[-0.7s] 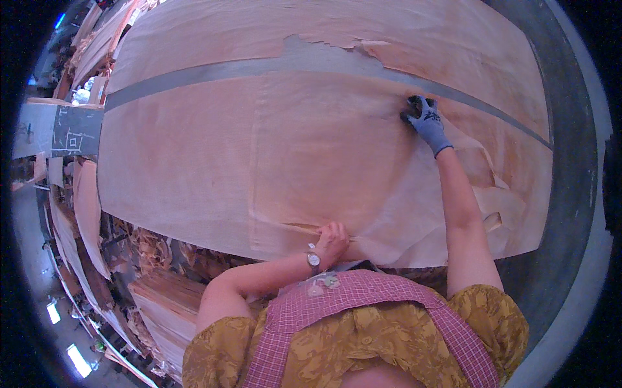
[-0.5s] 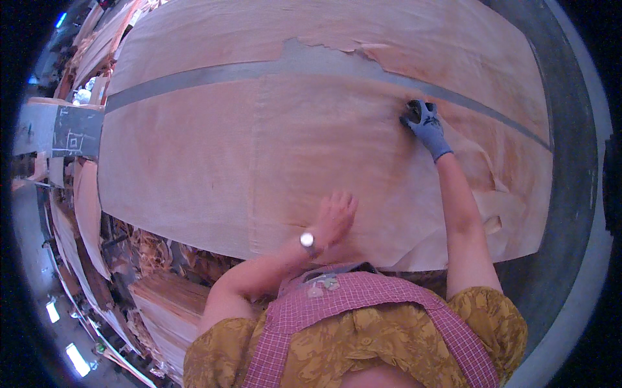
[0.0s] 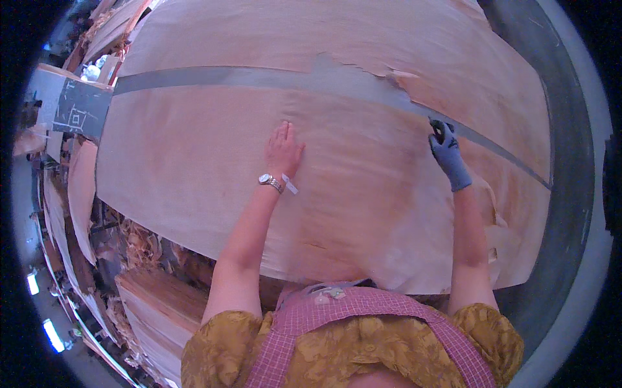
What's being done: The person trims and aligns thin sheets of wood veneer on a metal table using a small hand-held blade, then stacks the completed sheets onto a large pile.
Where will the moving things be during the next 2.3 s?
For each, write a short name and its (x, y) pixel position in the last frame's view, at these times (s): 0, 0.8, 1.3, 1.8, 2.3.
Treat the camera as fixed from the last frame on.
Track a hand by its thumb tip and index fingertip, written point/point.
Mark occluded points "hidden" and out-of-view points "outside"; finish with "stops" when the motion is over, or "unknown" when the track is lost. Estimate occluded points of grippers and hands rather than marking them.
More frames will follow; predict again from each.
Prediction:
small utility knife: (437, 130) (340, 109) (363, 93) (342, 108) (309, 102)
thin wrinkled wood veneer sheet: (413, 199) (383, 193) (386, 196) (381, 191) (373, 193)
left hand: (301, 144)/(291, 126) (299, 116)/(292, 116) (323, 148)/(327, 134) (306, 117)/(302, 105) (299, 106)/(301, 94)
right hand: (426, 136)/(431, 122) (336, 100)/(333, 105) (362, 94)/(357, 96) (332, 98)/(332, 99) (308, 111)/(317, 103)

